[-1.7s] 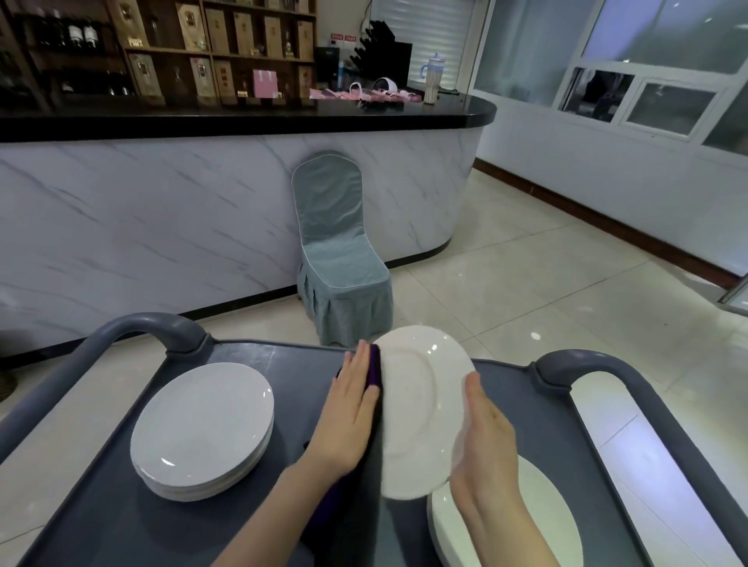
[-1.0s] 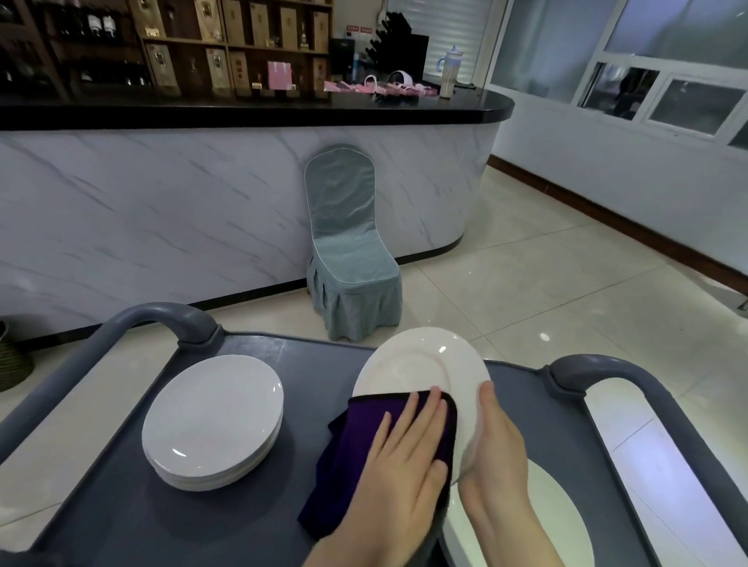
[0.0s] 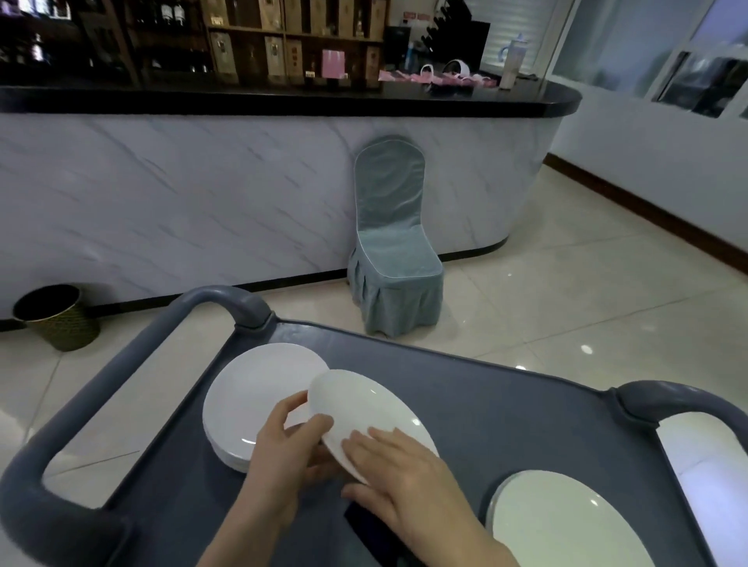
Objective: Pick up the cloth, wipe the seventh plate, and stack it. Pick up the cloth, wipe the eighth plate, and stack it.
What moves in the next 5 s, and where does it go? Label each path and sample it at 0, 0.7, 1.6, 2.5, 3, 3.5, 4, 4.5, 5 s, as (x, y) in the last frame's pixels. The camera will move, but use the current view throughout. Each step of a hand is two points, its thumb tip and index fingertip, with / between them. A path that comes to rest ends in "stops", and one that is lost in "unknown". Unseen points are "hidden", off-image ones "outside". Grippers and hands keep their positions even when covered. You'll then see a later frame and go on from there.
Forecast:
white round plate: (372, 421) (275, 401) (272, 396) stops
white round plate: (570, 538) (570, 538) (570, 538) (522, 559) (509, 535) (490, 491) (493, 519) (467, 488) (481, 439)
purple and grey cloth: (376, 535) (376, 535) (376, 535) (376, 535) (376, 535) (376, 535) (403, 496) (439, 432) (480, 361)
left hand: (328, 420)/(319, 396) (220, 414)/(216, 388) (217, 411)/(208, 384) (508, 541)/(505, 506) (488, 522)/(501, 491) (455, 444)/(467, 437) (409, 428)/(402, 423) (433, 352)/(432, 361) (438, 280)/(443, 290)
right hand: (335, 500)/(334, 447) (323, 414)/(326, 393) (330, 410)/(339, 392) outside outside/(631, 539) (567, 519)/(573, 490) (567, 523)/(574, 490) (550, 488)/(552, 453) (580, 453)/(588, 419)

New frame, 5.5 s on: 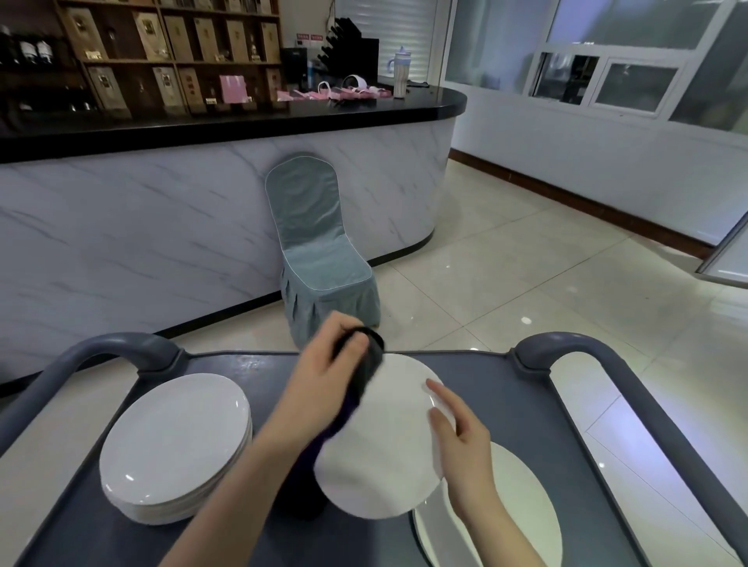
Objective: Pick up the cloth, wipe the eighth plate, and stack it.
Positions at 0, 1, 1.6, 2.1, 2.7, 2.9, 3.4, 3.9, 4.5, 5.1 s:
white round plate: (386, 438) (387, 431) (352, 450) (368, 441) (392, 431) (379, 459) (392, 452) (389, 440) (396, 439) (401, 475)
purple and grey cloth: (339, 409) (353, 441) (337, 409) (336, 443) (349, 428) (295, 450) (341, 438) (338, 438) (343, 448) (346, 476)
left hand: (363, 338)/(372, 341) (377, 430)/(395, 433) (378, 409)/(379, 367) (393, 441)/(396, 388) (399, 437)/(405, 389) (373, 390)/(369, 346) (393, 430)/(399, 384) (394, 467)/(400, 413) (385, 508)/(391, 449) (348, 401)/(347, 412)
right hand: (432, 413)/(424, 383) (432, 427)/(427, 399) (409, 416)/(411, 386) (415, 414)/(419, 386) (427, 407)/(430, 378) (421, 417)/(421, 391) (414, 415)/(417, 388) (421, 415)/(423, 389) (447, 410)/(445, 384) (421, 412)/(402, 395)

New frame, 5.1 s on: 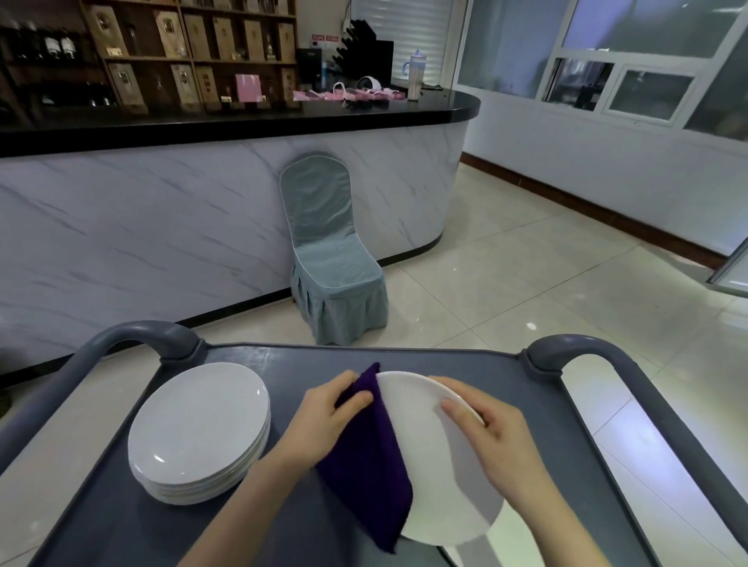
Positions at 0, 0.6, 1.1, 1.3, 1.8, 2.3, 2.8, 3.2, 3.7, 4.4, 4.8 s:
white round plate: (428, 458) (415, 435) (406, 420) (407, 443) (399, 388) (412, 428) (413, 440) (412, 445) (398, 395) (412, 440) (396, 421)
purple and grey cloth: (368, 462) (345, 451) (339, 443) (330, 443) (353, 442) (348, 429) (347, 438) (345, 446) (346, 435) (338, 458) (349, 461)
left hand: (370, 391)/(369, 402) (350, 385)/(356, 397) (342, 382)/(351, 396) (364, 379)/(352, 393) (337, 369)/(349, 385) (371, 374)/(370, 387) (392, 383)/(375, 395) (388, 385)/(373, 394) (336, 360)/(345, 372) (373, 382)/(364, 393) (336, 388)/(347, 389)
right hand: (443, 402)/(425, 385) (457, 383)/(447, 363) (446, 368)/(435, 350) (427, 381)/(410, 366) (454, 371)/(450, 352) (433, 363)/(422, 360) (423, 375)/(416, 373) (422, 378)/(411, 376) (453, 374)/(452, 362) (430, 374)/(419, 377) (452, 376)/(442, 376)

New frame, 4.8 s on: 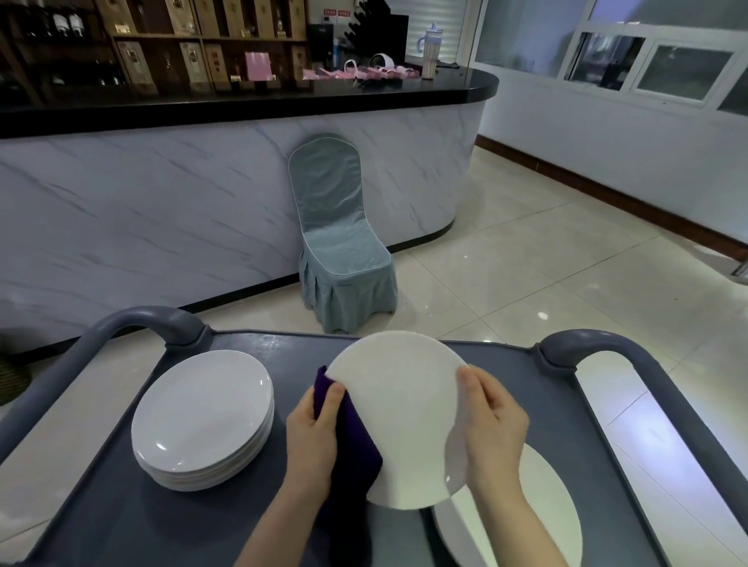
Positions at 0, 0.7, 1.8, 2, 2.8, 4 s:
white round plate: (401, 419) (415, 443) (408, 457) (415, 423) (392, 400) (400, 410)
purple and grey cloth: (351, 458) (345, 462) (345, 448) (348, 450) (340, 447) (342, 456)
left hand: (340, 382)/(351, 383) (358, 390)/(363, 396) (394, 395)/(389, 400) (352, 373)/(359, 384) (327, 362)/(335, 375) (331, 374)/(343, 379)
right hand: (462, 374)/(451, 373) (446, 383)/(436, 390) (403, 390)/(402, 402) (449, 359)/(447, 387) (450, 362)/(444, 377) (457, 369)/(449, 395)

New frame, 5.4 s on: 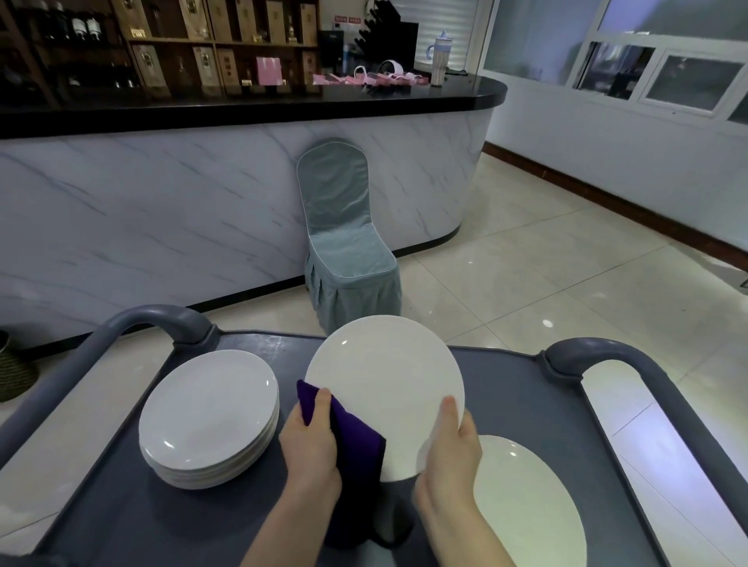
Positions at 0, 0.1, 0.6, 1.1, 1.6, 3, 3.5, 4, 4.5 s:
white round plate: (386, 395) (377, 392) (382, 392) (414, 381) (415, 400) (427, 426) (442, 425) (444, 388) (430, 404)
purple and grey cloth: (353, 462) (342, 457) (307, 442) (351, 339) (354, 394) (355, 428) (372, 414) (349, 452) (359, 465)
left hand: (324, 387)/(331, 391) (316, 383)/(325, 388) (308, 361)/(326, 369) (412, 391)/(416, 335) (413, 407)/(421, 355) (407, 378)/(414, 337) (444, 413)/(453, 363) (389, 446)/(381, 397) (389, 444)/(388, 399)
right hand: (445, 398)/(429, 396) (427, 403)/(427, 389) (413, 433)/(391, 415) (422, 352)/(408, 386) (434, 361)/(423, 401) (455, 393)/(449, 363) (479, 394)/(472, 363) (510, 367)/(503, 342) (468, 377)/(449, 382)

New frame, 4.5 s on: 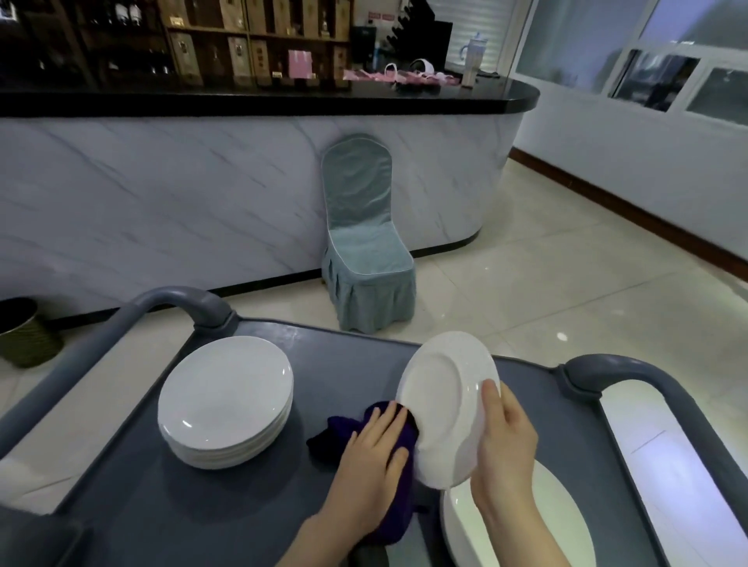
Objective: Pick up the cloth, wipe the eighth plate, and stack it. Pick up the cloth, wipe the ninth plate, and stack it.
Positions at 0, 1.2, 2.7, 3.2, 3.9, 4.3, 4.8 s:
white round plate: (446, 408) (229, 390) (223, 390) stops
white round plate: (532, 524) (532, 524) (532, 524) (681, 534) (534, 451) (418, 415) (423, 427)
purple and grey cloth: (368, 462) (359, 472) (359, 472) (359, 472) (359, 472) (356, 485) (346, 454)
left hand: (401, 444)/(403, 399) (173, 394)/(153, 368) (449, 507)/(450, 495) (454, 519)/(455, 482) (400, 458)/(404, 434) (316, 448)/(324, 429) (338, 362)/(340, 380)
right hand: (489, 384)/(469, 387) (272, 398)/(270, 372) (536, 535)/(555, 500) (565, 566)/(574, 530) (518, 475)/(525, 446) (509, 472)/(510, 442) (492, 451)/(496, 424)

